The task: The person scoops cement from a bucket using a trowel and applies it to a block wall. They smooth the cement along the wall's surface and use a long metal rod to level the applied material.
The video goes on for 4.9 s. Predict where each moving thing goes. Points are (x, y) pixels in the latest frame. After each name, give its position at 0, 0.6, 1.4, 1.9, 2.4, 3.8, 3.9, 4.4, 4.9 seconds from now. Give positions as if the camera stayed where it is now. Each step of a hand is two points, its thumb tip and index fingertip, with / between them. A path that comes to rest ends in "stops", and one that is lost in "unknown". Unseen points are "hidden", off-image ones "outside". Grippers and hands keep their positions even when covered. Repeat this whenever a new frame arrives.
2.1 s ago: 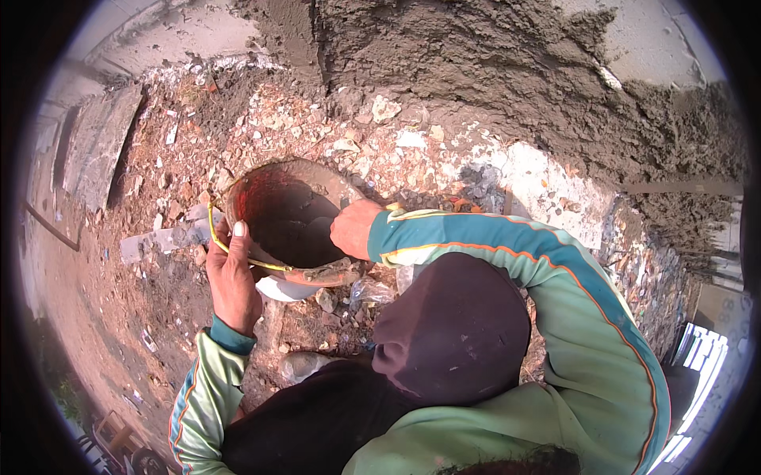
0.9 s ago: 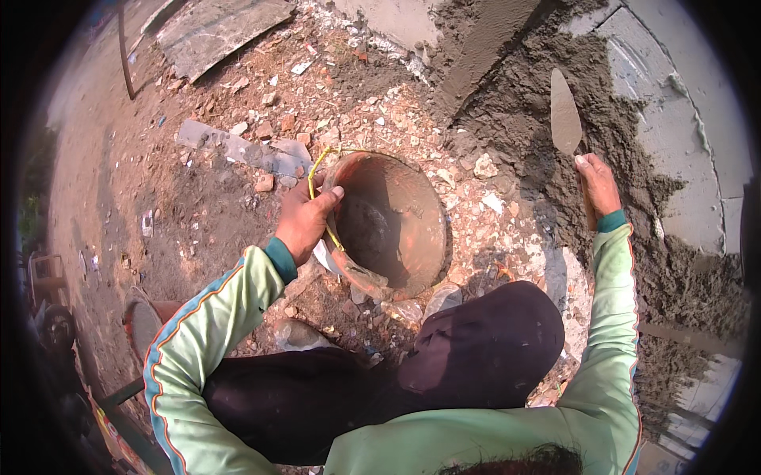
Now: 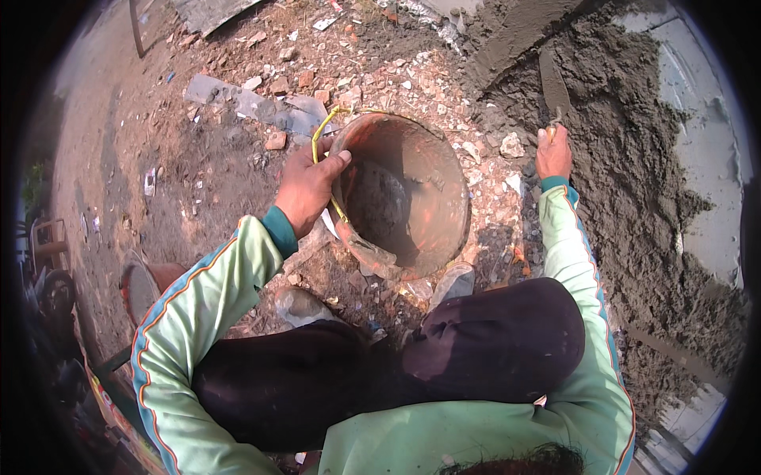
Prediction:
bucket with yellow handle: (401, 196) (395, 196) (392, 193) (350, 191) (361, 188) stops
pointed trowel: (553, 88) (538, 111) (542, 104) (387, 188) (370, 175) stops
left hand: (346, 156)/(350, 148) (346, 156)/(349, 147) (346, 151)/(350, 145) (292, 165)/(299, 159) (239, 358)/(237, 351) unknown
right hand: (543, 131)/(555, 127) (532, 146)/(543, 145) (532, 141)/(543, 137) (475, 204)/(458, 190) (580, 391)/(573, 377) outside outside (67, 206)/(81, 208) unknown

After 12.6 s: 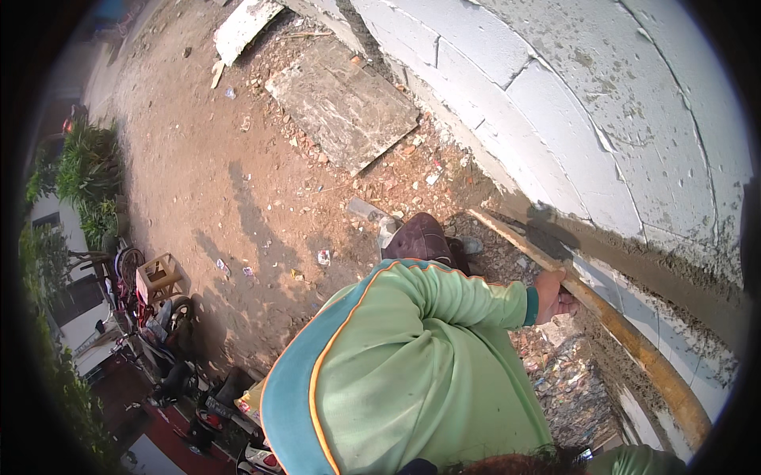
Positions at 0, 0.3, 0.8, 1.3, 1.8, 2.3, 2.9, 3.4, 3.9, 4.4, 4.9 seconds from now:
long straightedge rod: (601, 309) (511, 220) (79, 122) (108, 57) outside outside outside outside outside (97, 211) (124, 338)
left hand: (564, 270)/(577, 277) (467, 191)/(491, 194) (134, 101)/(137, 83) (170, 82)/(187, 74) (204, 205)/(209, 215) (166, 131)/(167, 134) (198, 120)/(207, 113) (179, 17)/outside outside (132, 163)/(128, 154) (127, 298)/(121, 300)

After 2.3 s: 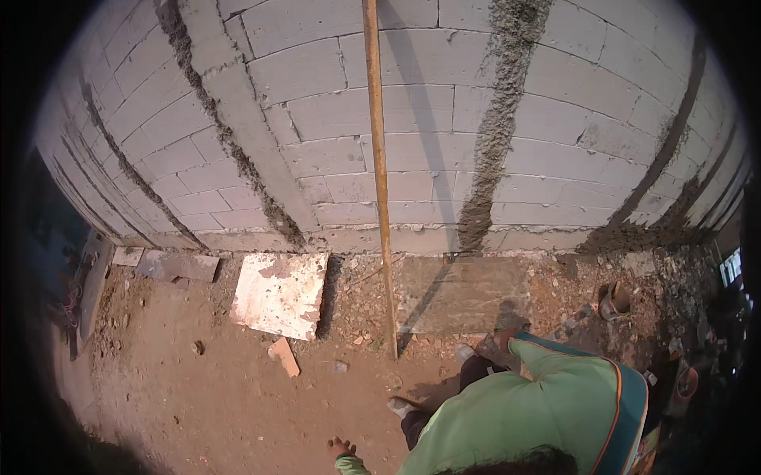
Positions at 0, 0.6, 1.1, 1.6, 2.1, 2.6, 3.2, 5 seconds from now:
long straightedge rod: (379, 160) (379, 160) (379, 160) (375, 195) (644, 364) (665, 459) outside hidden
left hand: (326, 448)/(321, 452) (407, 391)/(399, 382) (399, 238)/(354, 219) (378, 200)/(369, 182) (523, 403)/(538, 378) outside/(644, 450) unknown
right hand: (481, 354)/(478, 344) (488, 464)/(493, 454) outside (497, 439)/(505, 430) unknown

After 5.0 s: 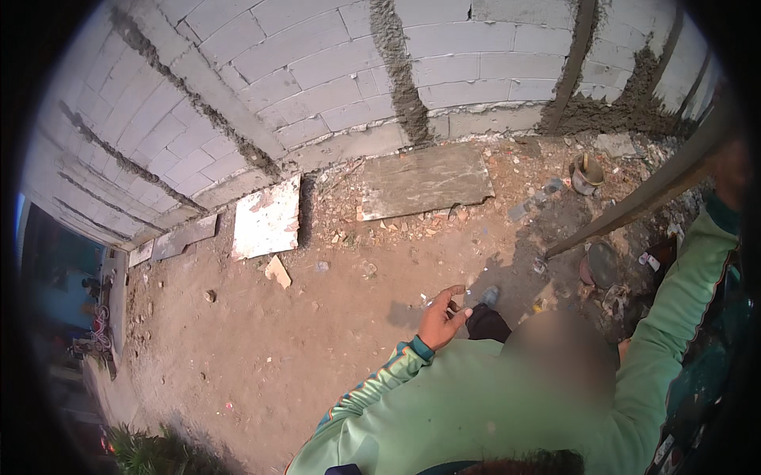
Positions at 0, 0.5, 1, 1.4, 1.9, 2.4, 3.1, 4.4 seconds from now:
long straightedge rod: hidden hidden (338, 7) (272, 73) (280, 106) (324, 172) stops
reddish bucket full of cement: (599, 266) (599, 266) (599, 266) (599, 266) (599, 266) (599, 266) (599, 266) (574, 230)
left hand: (468, 313)/(462, 289) (539, 199)/(514, 142) (369, 89)/(346, 79) (293, 100)/(276, 101) (355, 155)/(334, 150) (461, 203)/(452, 207) (528, 155)/(520, 156) (533, 349)/(524, 346)

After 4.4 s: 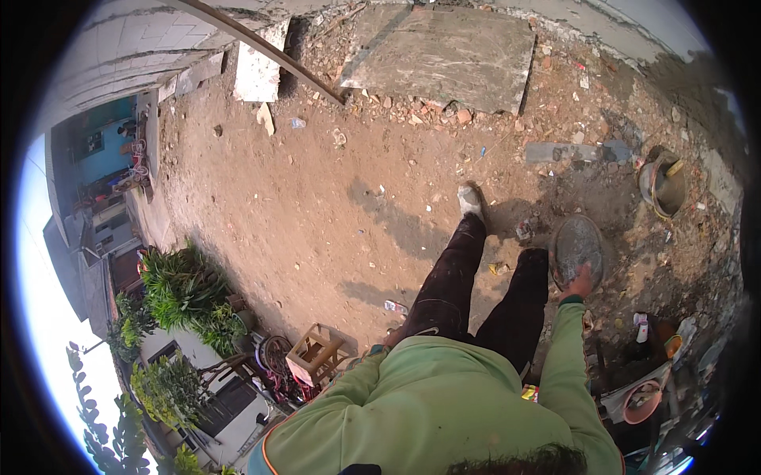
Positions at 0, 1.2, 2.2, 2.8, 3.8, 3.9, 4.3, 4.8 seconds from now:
bucket with yellow handle: (661, 183) (661, 183) (663, 182) (617, 149) (602, 145) (607, 146) (608, 148) (611, 162)
pointed trowel: (667, 177) (667, 177) (660, 193) hidden (613, 141) (611, 143) (604, 154) (595, 166)
reddish bucket full of cement: (577, 252) (407, 148) stops
left hand: (410, 335)/(412, 323) (421, 254)/(412, 249) (644, 186)/(644, 188) (617, 115)/(607, 111) (598, 102)/(593, 103) (597, 102)/(590, 105) (600, 120)/(589, 107) (588, 177)/(584, 151)
right hand: (586, 264)/(578, 263) (537, 186)/(543, 185) (668, 209)/(671, 207) (616, 167)/(615, 157) (608, 155)/(608, 147) (603, 158)/(603, 147) (609, 177)/(610, 169) (604, 181)/(604, 181)

